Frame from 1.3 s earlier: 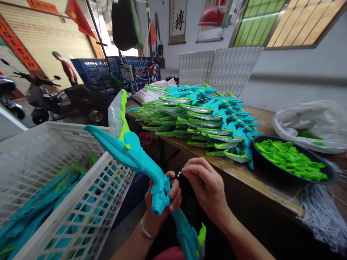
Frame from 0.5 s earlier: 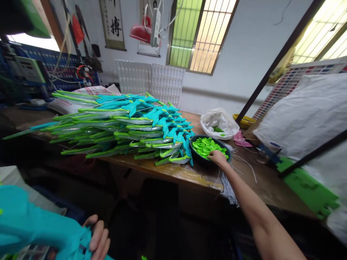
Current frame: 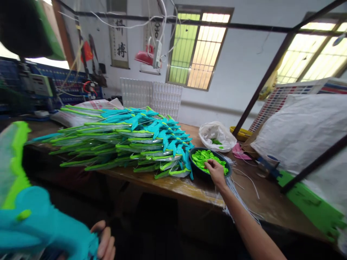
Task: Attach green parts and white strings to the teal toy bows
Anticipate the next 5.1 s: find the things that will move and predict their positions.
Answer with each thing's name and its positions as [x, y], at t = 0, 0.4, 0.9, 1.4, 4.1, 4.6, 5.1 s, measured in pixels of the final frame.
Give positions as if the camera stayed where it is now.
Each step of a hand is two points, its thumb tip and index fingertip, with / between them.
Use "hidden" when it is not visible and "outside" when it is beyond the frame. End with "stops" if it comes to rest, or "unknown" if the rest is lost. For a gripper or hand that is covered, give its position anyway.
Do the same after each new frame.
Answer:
teal toy bow: [79, 242] outside outside outside hidden hidden [107, 251]
small green plastic part: hidden [133, 252] outside outside hidden hidden [117, 252]
white string: hidden [136, 259] outside [126, 248] hidden hidden [131, 249]
left hand: [83, 236]/[97, 238] outside/[112, 246] outside outside unknown
right hand: [202, 157]/[204, 160] [135, 250]/[137, 244] outside outside unknown

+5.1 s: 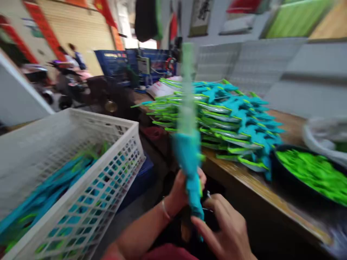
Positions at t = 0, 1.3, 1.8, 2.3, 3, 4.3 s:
teal toy bow: [194, 184] [198, 192] [193, 178] [217, 236] [211, 202] [192, 208]
small green plastic part: [201, 189] [198, 204] [193, 189] [196, 196] [200, 208] [193, 219]
white string: [209, 194] [245, 200] [213, 196] [236, 203] hidden [258, 217]
left hand: [191, 167]/[200, 178] [213, 177]/[220, 197] [210, 171]/[209, 178] [241, 230]/[223, 228] [220, 202]/[219, 198] [201, 204]/[194, 208]
right hand: [196, 220]/[205, 215] [284, 176]/[268, 184] [254, 229]/[245, 246] [242, 189]/[236, 183] [320, 220]/[310, 217] [265, 222]/[260, 222]

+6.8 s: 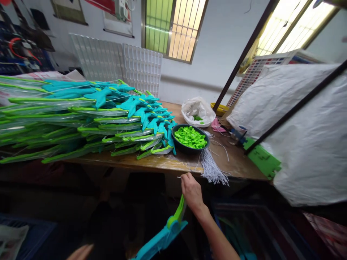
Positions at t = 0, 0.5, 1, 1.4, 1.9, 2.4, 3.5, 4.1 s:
white string: [179, 177] [192, 187] [182, 221] [141, 257] outside outside [137, 232] outside
right hand: [184, 178]/[181, 182] [198, 189]/[194, 192] [137, 196]/[133, 200] outside outside outside [90, 244]/[82, 253] [96, 239]/[91, 256]

